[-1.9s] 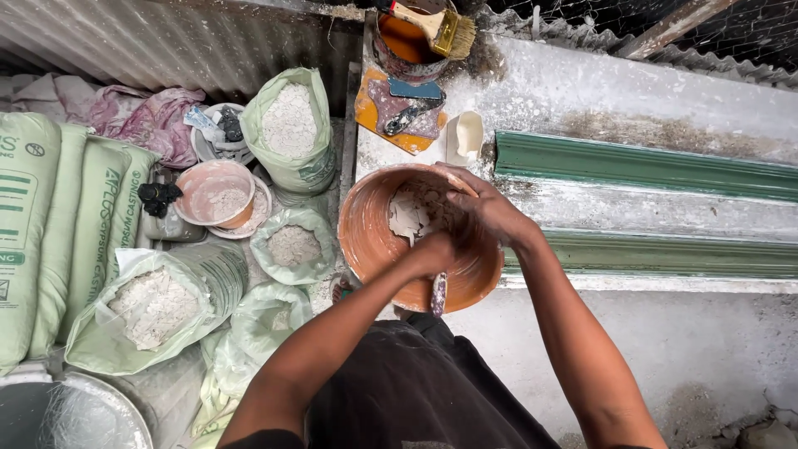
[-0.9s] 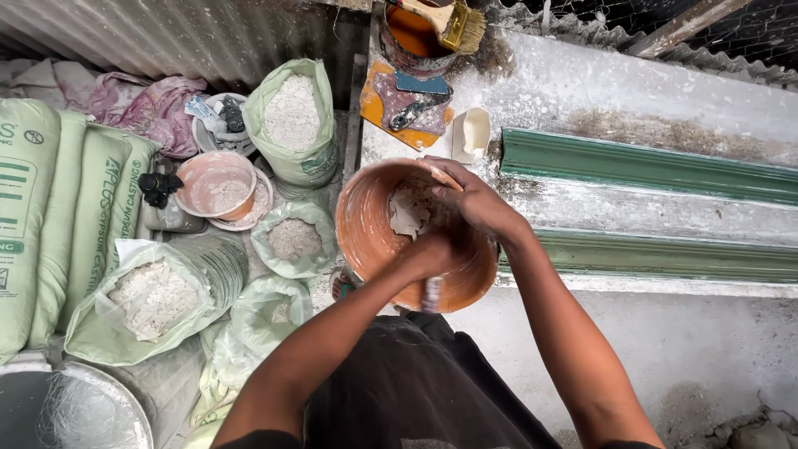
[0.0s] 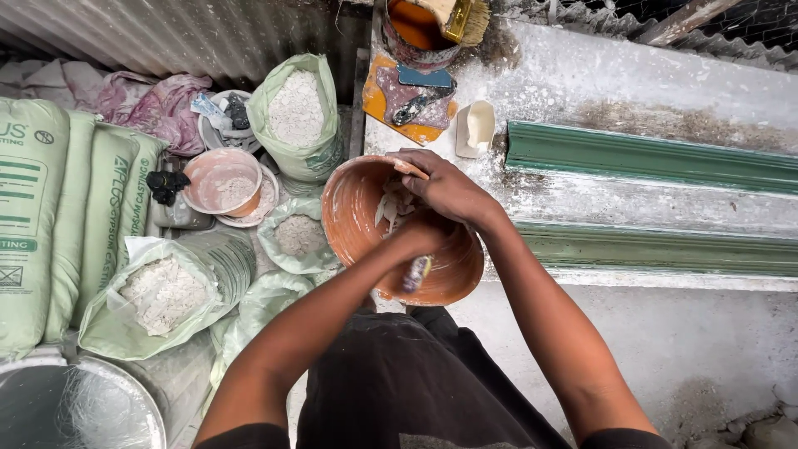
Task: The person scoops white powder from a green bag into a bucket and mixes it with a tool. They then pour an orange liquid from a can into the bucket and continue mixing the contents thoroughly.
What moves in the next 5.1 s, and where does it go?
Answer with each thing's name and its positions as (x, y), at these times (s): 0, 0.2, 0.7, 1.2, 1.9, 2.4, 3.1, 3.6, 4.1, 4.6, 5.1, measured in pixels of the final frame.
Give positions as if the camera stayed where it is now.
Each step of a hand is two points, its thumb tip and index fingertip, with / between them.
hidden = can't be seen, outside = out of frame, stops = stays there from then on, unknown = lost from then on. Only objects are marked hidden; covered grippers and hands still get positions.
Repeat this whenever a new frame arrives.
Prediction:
orange plastic bucket: (403, 231) (403, 229) (405, 226) (409, 221) (411, 217) (411, 224) (410, 227) (413, 222) (404, 223) (404, 215) (399, 215)
putty knife with purple and yellow handle: (421, 262) (413, 266) (392, 277) hidden hidden hidden (393, 224) hidden hidden hidden hidden
left hand: (441, 245)/(430, 240) (409, 242)/(400, 246) (446, 241)/(434, 248) (437, 215)/(434, 209) (437, 235)/(436, 242) (431, 237)/(429, 244) (442, 218)/(436, 225) (423, 223)/(419, 228) (405, 201)/(399, 206) (394, 208)/(391, 217) (392, 212)/(390, 220)
right hand: (407, 183)/(391, 159) (406, 182)/(390, 157) (409, 174)/(398, 149) (416, 174)/(400, 152) (414, 172)/(396, 151) (407, 179)/(387, 157) (405, 181)/(382, 162) (417, 182)/(394, 160) (414, 177)/(397, 153) (409, 163)/(392, 145) (401, 161)/(389, 143)

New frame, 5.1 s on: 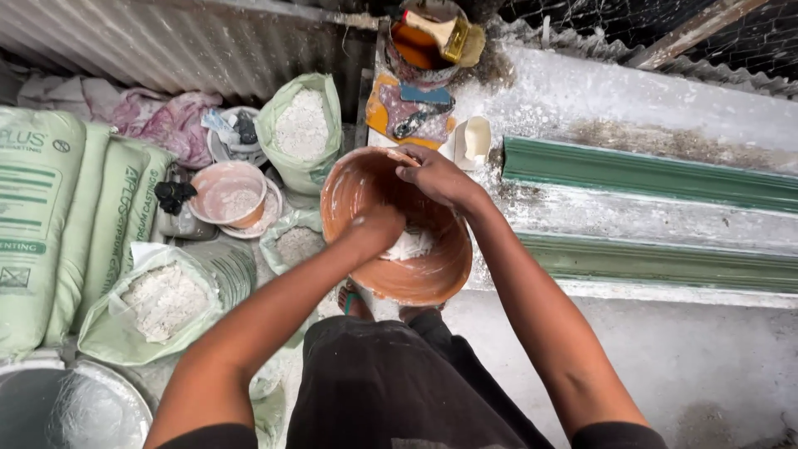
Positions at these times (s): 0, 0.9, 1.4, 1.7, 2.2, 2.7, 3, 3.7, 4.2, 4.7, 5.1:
orange plastic bucket: (397, 226) (400, 233) (395, 228) (405, 231) (420, 230) (426, 229) (431, 227) (418, 240) (428, 239) (460, 208) (474, 224)
putty knife with purple and yellow handle: hidden hidden hidden hidden hidden hidden hidden (358, 245) (397, 237) (433, 230) (462, 225)
left hand: (393, 225)/(391, 233) (385, 222)/(383, 225) (401, 225)/(393, 229) (414, 239)/(406, 247) (415, 222)/(411, 225) (422, 243)/(419, 251) (436, 241)/(426, 248) (398, 217)/(394, 220) (383, 222)/(380, 223) (421, 236)/(418, 240) (478, 203)/(472, 209)
right hand: (399, 175)/(389, 158) (387, 174)/(378, 164) (392, 176)/(379, 162) (394, 177)/(379, 168) (402, 179)/(380, 170) (407, 181)/(381, 174) (410, 183)/(387, 175) (399, 195)/(374, 185) (417, 192)/(388, 177) (480, 159)/(467, 136) (515, 177)/(508, 154)

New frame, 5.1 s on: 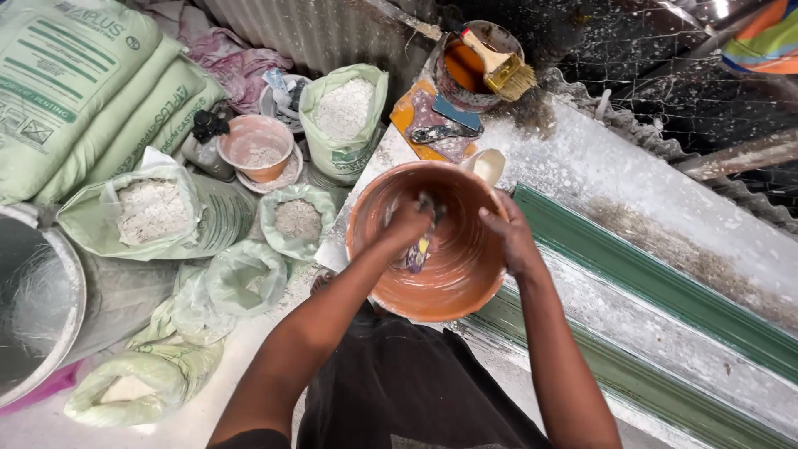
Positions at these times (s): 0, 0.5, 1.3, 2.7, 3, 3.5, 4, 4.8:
orange plastic bucket: (426, 241) (423, 240) (410, 234) (363, 233) (366, 230) (369, 229) (372, 227) (373, 222)
putty knife with purple and yellow handle: (420, 239) (448, 233) (462, 285) hidden hidden hidden (337, 211) (299, 192)
left hand: (441, 225)/(438, 230) (432, 200)/(434, 198) (457, 244)/(456, 255) (400, 247)/(390, 248) (369, 236)/(363, 242) (411, 236)/(403, 234) (387, 236)/(378, 233) (362, 212)/(360, 217)
right hand: (481, 211)/(486, 190) (479, 214)/(482, 196) (458, 194)/(454, 175) (359, 184)/(347, 168) (370, 174)/(355, 163) (363, 177)/(353, 165) (369, 174)/(360, 164) (380, 172)/(367, 157)

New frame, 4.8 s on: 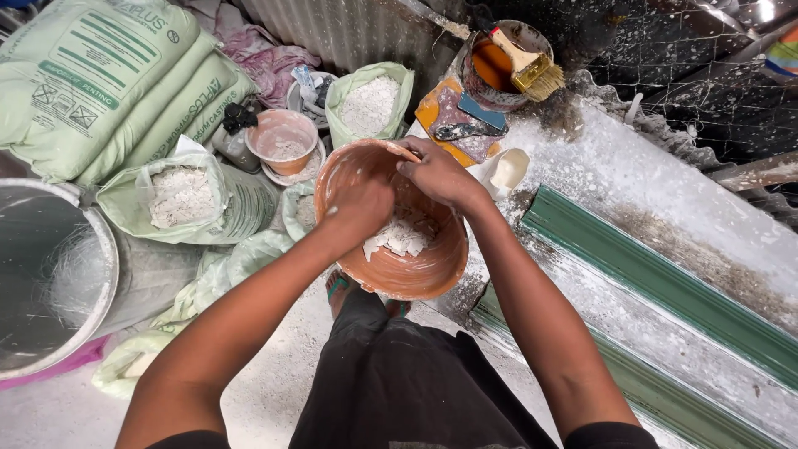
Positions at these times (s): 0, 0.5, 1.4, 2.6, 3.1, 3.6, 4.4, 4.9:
orange plastic bucket: (391, 220) (395, 214) (399, 210) (504, 274) (548, 260) (406, 258) (257, 210) (302, 171)
putty knife with purple and yellow handle: (320, 188) (291, 172) (292, 180) (387, 219) (427, 179) (425, 172) stops
left hand: (381, 210)/(379, 215) (332, 157)/(338, 153) (336, 166)/(336, 167) (394, 222)/(390, 213) (439, 202)/(417, 181) (339, 242)/(353, 229) (174, 221)/(203, 243) (196, 177)/(205, 163)
right hand: (400, 170)/(389, 155) (398, 154)/(395, 149) (413, 137)/(410, 144) (557, 287)/(586, 269) (599, 301)/(621, 275) (479, 247)/(497, 235) (331, 179)/(320, 205) (364, 182)/(349, 189)

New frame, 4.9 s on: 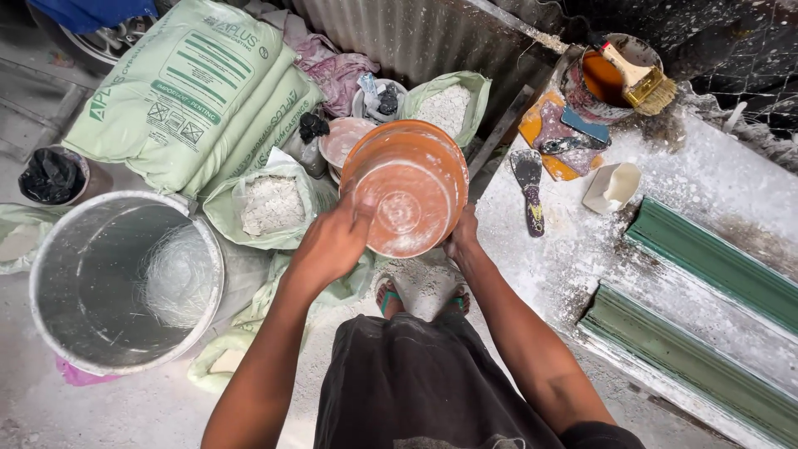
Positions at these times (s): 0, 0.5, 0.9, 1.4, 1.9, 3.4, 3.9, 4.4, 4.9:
orange plastic bucket: (404, 188) (412, 172) (413, 153) (456, 172) (514, 235) (592, 258) (607, 214) (595, 215) (592, 213)
putty knife with purple and yellow handle: (531, 192) (531, 192) (531, 192) hidden hidden (592, 148) stops
wide wooden-handled paintbrush: (637, 79) (637, 79) (637, 79) (637, 79) (637, 79) (637, 79) (617, 94) (643, 62) (636, 59)
left hand: (365, 205)/(354, 188) (459, 205)/(453, 152) (457, 191)/(442, 133) (368, 176)/(387, 184) (440, 181)/(460, 180) (595, 136)/(589, 136) (628, 79)/(582, 75) (660, 51)/(635, 50) (643, 71)/(626, 68)
right hand: (469, 200)/(449, 207) (486, 193)/(468, 191) (499, 185)/(480, 180) (549, 193)/(532, 184) (579, 279)/(573, 252) (665, 273)/(651, 247) (655, 224)/(644, 189) (648, 222)/(634, 196) (647, 220)/(635, 192)

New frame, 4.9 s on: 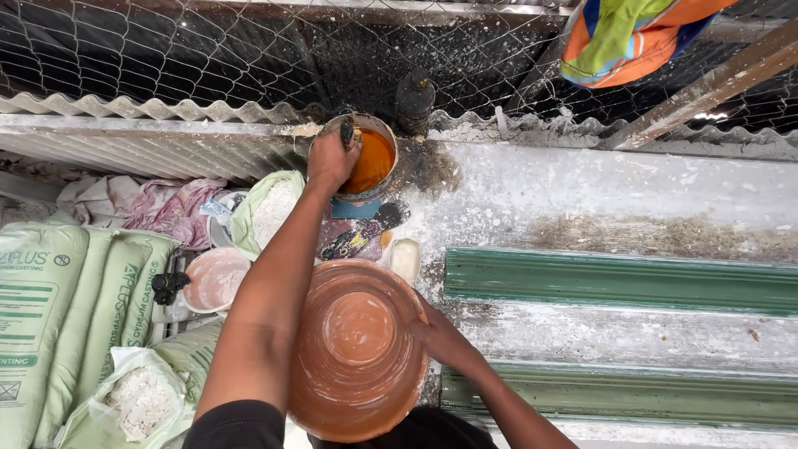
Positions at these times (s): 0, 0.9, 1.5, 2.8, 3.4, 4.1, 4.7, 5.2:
orange plastic bucket: (352, 348) (348, 347) (360, 325) (307, 379) (311, 372) (317, 361) (314, 386) (316, 378)
wide wooden-handled paintbrush: (350, 140) (324, 147) (195, 283) hidden (325, 363) (311, 419) (350, 344) (350, 371)
left hand: (362, 148)/(351, 148) (338, 151)/(338, 142) (151, 282)/(196, 259) (354, 338)/(352, 338) (332, 367)/(342, 360) (321, 403)/(309, 393) (348, 344)/(342, 335) (358, 374)/(348, 373)
right hand: (405, 326)/(397, 286) (401, 327)/(393, 288) (417, 324)/(420, 306) (371, 427)/(359, 371) (370, 418)/(371, 366) (366, 414)/(373, 371) (372, 443)/(379, 372) (376, 433)/(387, 367)

